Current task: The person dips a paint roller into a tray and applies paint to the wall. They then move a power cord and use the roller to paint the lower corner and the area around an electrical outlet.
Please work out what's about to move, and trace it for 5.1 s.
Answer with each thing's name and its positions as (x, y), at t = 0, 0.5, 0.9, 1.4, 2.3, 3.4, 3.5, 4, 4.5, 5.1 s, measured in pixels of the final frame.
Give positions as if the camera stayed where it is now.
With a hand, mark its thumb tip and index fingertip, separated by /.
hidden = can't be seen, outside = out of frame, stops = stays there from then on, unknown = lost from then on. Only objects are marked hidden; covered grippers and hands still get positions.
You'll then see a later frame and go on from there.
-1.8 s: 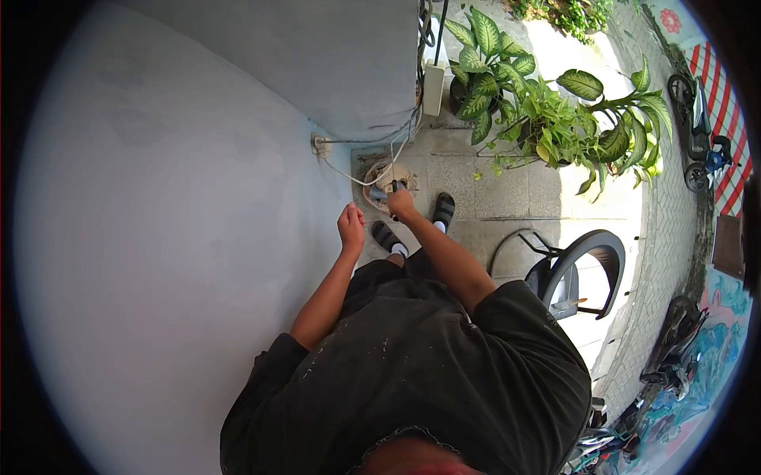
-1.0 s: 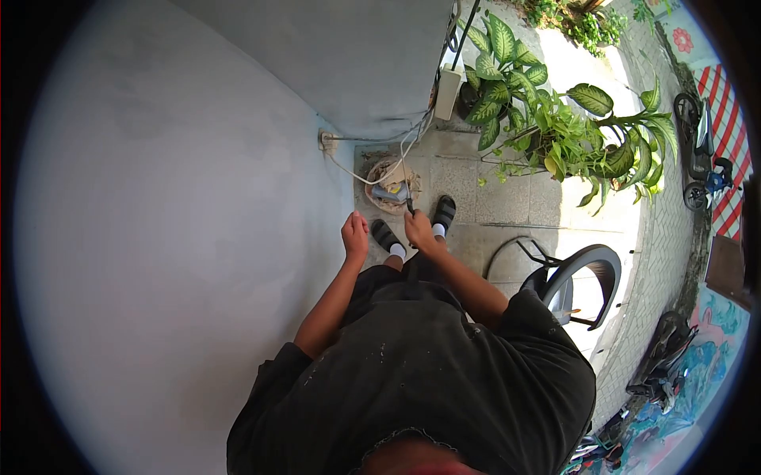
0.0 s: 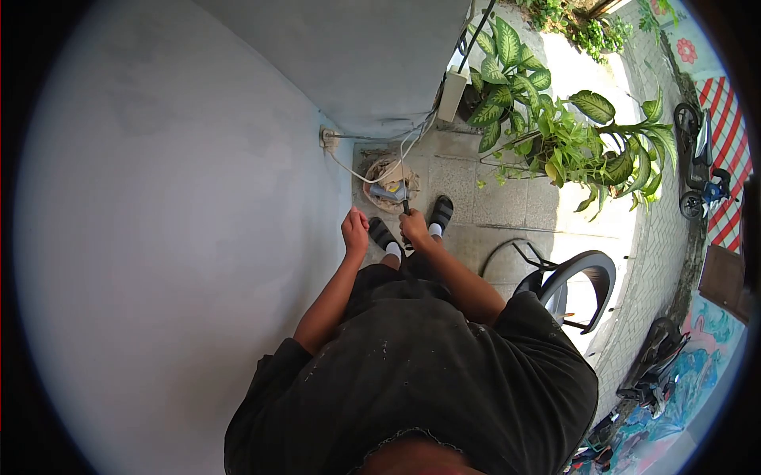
long-handled paint roller: (403, 173) (392, 162) (387, 162) (385, 168) (391, 160) (415, 175) (415, 166) (420, 176) (424, 177) (427, 172)
right hand: (400, 217)/(401, 220) (381, 197)/(382, 202) (378, 194)/(378, 198) (378, 208)/(379, 210) (384, 198)/(384, 205) (409, 223)/(410, 222) (408, 204)/(408, 206) (415, 226)/(415, 225) (420, 224)/(421, 226) (422, 216)/(424, 219)

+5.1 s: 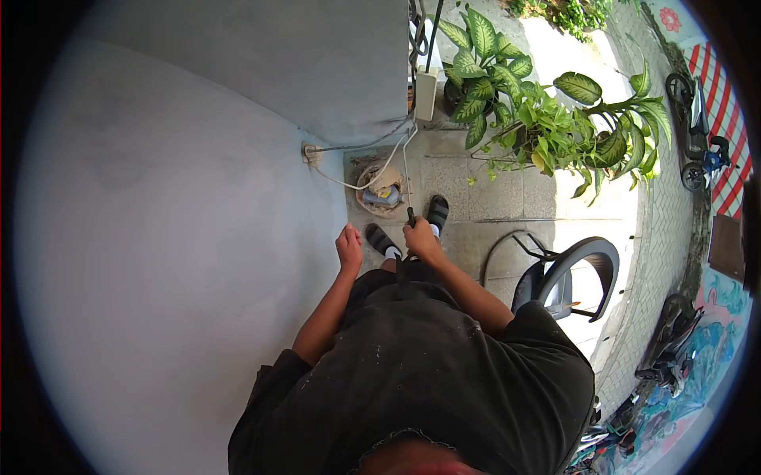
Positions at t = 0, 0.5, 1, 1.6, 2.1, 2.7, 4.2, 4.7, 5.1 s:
long-handled paint roller: (407, 178) (401, 174) (385, 163) (382, 167) (358, 170) (359, 175) (373, 201) (401, 220) (437, 240)
left hand: (348, 225)/(358, 238) (354, 225)/(363, 238) (347, 225)/(356, 239) (341, 233)/(351, 245) (336, 232)/(347, 243) (332, 234)/(342, 246) (335, 236)/(346, 247) (354, 242)/(364, 254) (387, 263)/(396, 272)
right hand: (406, 223)/(409, 225) (399, 216)/(402, 219) (380, 198)/(381, 204) (377, 204)/(375, 210) (347, 198)/(350, 210) (353, 217)/(354, 222) (379, 237)/(382, 241) (413, 257)/(415, 261) (455, 275)/(457, 278)

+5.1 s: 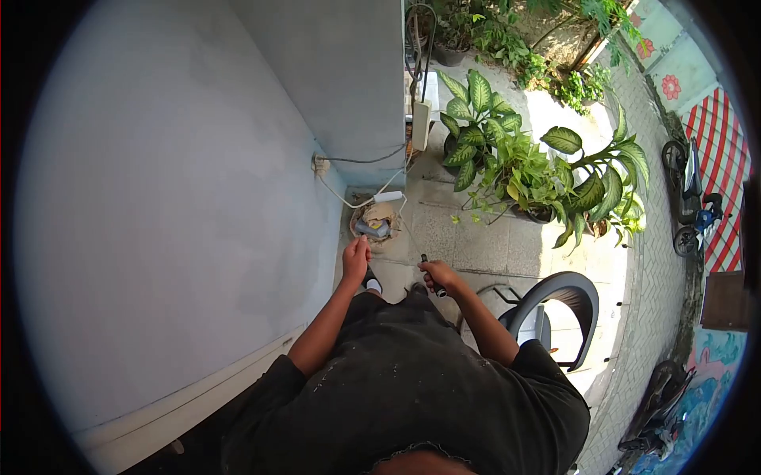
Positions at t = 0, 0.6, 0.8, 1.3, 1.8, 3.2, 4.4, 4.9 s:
long-handled paint roller: (408, 229) (438, 265) (437, 280) (426, 331) (467, 349) (469, 360) (342, 239) (332, 188)
left hand: (359, 236)/(366, 249) (398, 276)/(400, 282) (392, 290)/(393, 294) (385, 346)/(387, 348) (419, 380)/(419, 382) (444, 403)/(446, 403) (289, 324)/(297, 324) (284, 275)/(291, 280)
right hand: (420, 265)/(422, 271) (445, 308)/(451, 311) (438, 323)/(444, 327) (424, 378)/(428, 379) (439, 400)/(441, 398) (470, 399)/(471, 397) (342, 273)/(341, 277) (325, 214)/(326, 221)

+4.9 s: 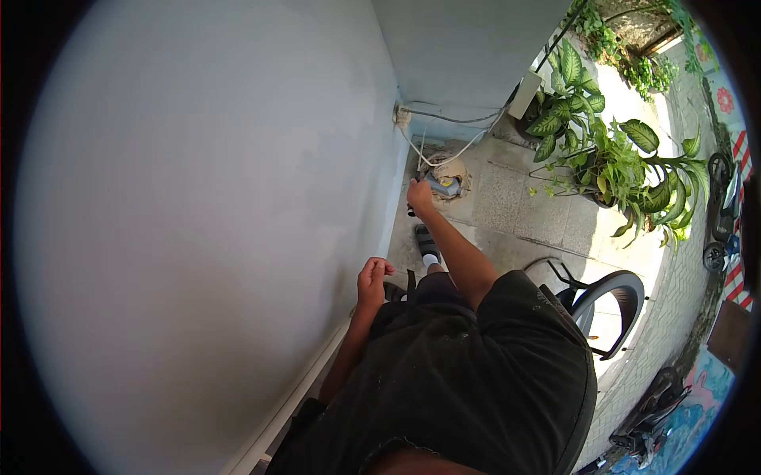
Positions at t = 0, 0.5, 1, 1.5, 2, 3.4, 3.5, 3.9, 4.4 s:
long-handled paint roller: (422, 148) (416, 150) (415, 146) (416, 142) (424, 136) (442, 141) (441, 143) (443, 141) (437, 142)
left hand: (381, 261)/(388, 266) (379, 254)/(387, 262) (381, 251)/(390, 261) (381, 251)/(393, 262) (385, 251)/(395, 261) (398, 255)/(407, 266) stops
right hand: (412, 178)/(411, 185) (405, 188)/(406, 191) (404, 181)/(406, 185) (400, 165)/(401, 170) (411, 161)/(412, 165) (431, 157)/(429, 160) (428, 163)/(426, 164) (434, 161)/(432, 163) (427, 161)/(426, 162)

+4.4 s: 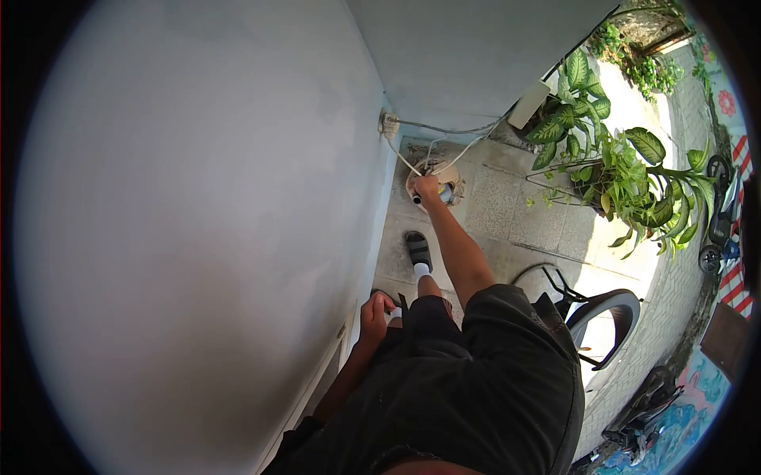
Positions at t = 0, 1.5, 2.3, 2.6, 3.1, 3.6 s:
long-handled paint roller: (428, 154) (427, 199) (408, 160) (407, 169) (394, 161) (387, 160)
left hand: (379, 296)/(389, 306) (371, 295)/(381, 307) (367, 305)/(379, 316) (359, 318)/(371, 327) (358, 324)/(369, 333) (353, 331)/(366, 339)
right hand: (417, 177)/(416, 177) (425, 245)/(424, 243) (391, 190)/(389, 192) (396, 213)/(394, 217) (378, 197)/(377, 199) (374, 191)/(374, 194)

